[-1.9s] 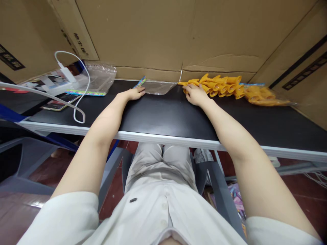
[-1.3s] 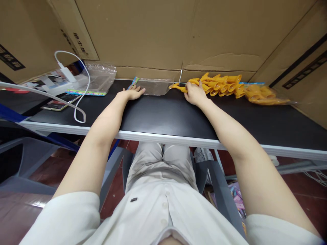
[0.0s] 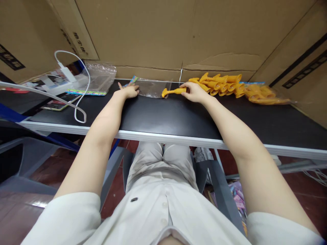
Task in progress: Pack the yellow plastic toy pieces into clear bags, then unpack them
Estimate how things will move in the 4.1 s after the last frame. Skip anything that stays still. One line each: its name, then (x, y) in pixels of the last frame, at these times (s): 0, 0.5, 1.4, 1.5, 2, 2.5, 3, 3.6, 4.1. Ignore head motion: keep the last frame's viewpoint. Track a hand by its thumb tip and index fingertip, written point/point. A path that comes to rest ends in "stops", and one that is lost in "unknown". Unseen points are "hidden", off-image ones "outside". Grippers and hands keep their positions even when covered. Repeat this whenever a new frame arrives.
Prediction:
clear plastic bag with colorful header: (148, 88) (146, 88) (141, 87) (141, 87) (141, 87) (149, 87) (152, 90) (156, 90) hidden
yellow plastic toy horn: (174, 91) (173, 93) (173, 94) (173, 94) (173, 94) (173, 91) (170, 94) (168, 93) (168, 94)
left hand: (139, 91)/(141, 88) (141, 90)/(147, 81) (159, 96)/(156, 94) (161, 96)/(157, 93) (161, 96)/(160, 97) (165, 96)/(167, 97) (162, 91)/(162, 93) (141, 79)/(142, 82) unknown
right hand: (179, 94)/(178, 88) (177, 97)/(177, 92) (177, 97)/(177, 93) (176, 97)/(177, 94) (180, 98)/(177, 94) (176, 96)/(174, 90) (174, 98)/(172, 94) stops

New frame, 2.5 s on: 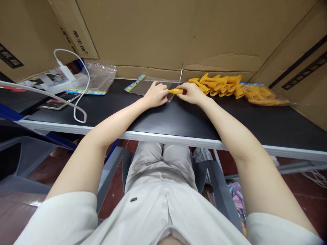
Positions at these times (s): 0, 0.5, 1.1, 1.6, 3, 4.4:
clear plastic bag with colorful header: (149, 87) (152, 89) (156, 90) hidden (163, 90) (165, 91)
yellow plastic toy horn: (173, 91) (170, 94) (168, 93) (167, 94) (153, 93) (154, 94)
left hand: (165, 96)/(167, 97) (162, 91)/(162, 93) (141, 79)/(142, 81) unknown
right hand: (175, 96)/(174, 90) (174, 98)/(171, 94) (172, 97)/(172, 92) (171, 99)/(172, 93) (161, 97)/(162, 94) (164, 98)/(164, 94)

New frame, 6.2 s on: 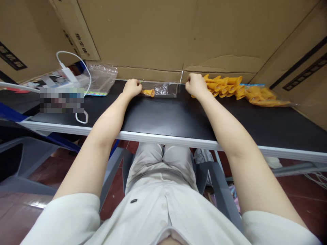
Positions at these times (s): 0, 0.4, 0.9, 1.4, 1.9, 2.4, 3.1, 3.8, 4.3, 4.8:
clear plastic bag with colorful header: (158, 89) (156, 90) (158, 91) (156, 91) (160, 93) (165, 96) (165, 95) (165, 94) (164, 95) (159, 93)
yellow plastic toy horn: (147, 93) (146, 93) (146, 94) (146, 94) (149, 97) (156, 99) (157, 99) (155, 99) (155, 99) (150, 97)
yellow plastic toy horn: hidden (192, 86) (190, 84) (183, 81) (169, 91) (163, 90) (161, 90) (159, 89) (160, 90) (154, 88)
left hand: (141, 87)/(141, 87) (142, 89)/(141, 87) (142, 91)/(142, 86) (140, 91)/(142, 90) (144, 93)/(147, 89) (153, 95)/(157, 90) (153, 94)/(154, 92) (151, 94)/(151, 94) (157, 91)/(157, 89) unknown
right hand: (184, 85)/(184, 84) (189, 94)/(190, 89) (190, 88)/(192, 86) (186, 83)/(188, 80) (169, 97)/(172, 91) (172, 93)/(169, 94) unknown

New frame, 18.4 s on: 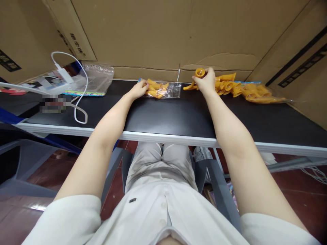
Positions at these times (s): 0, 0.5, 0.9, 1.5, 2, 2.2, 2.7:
yellow plastic toy horn: (160, 93) (162, 94) (163, 95) (166, 96) stops
yellow plastic toy horn: (201, 73) (181, 94) (182, 93) (174, 91) (169, 91) stops
right hand: (192, 77)/(196, 72) (179, 98)/(176, 90) (187, 96)/(187, 96) (177, 94)/(179, 93) (171, 96)/(174, 93) (168, 98)/(173, 94) (174, 95)/(172, 91)

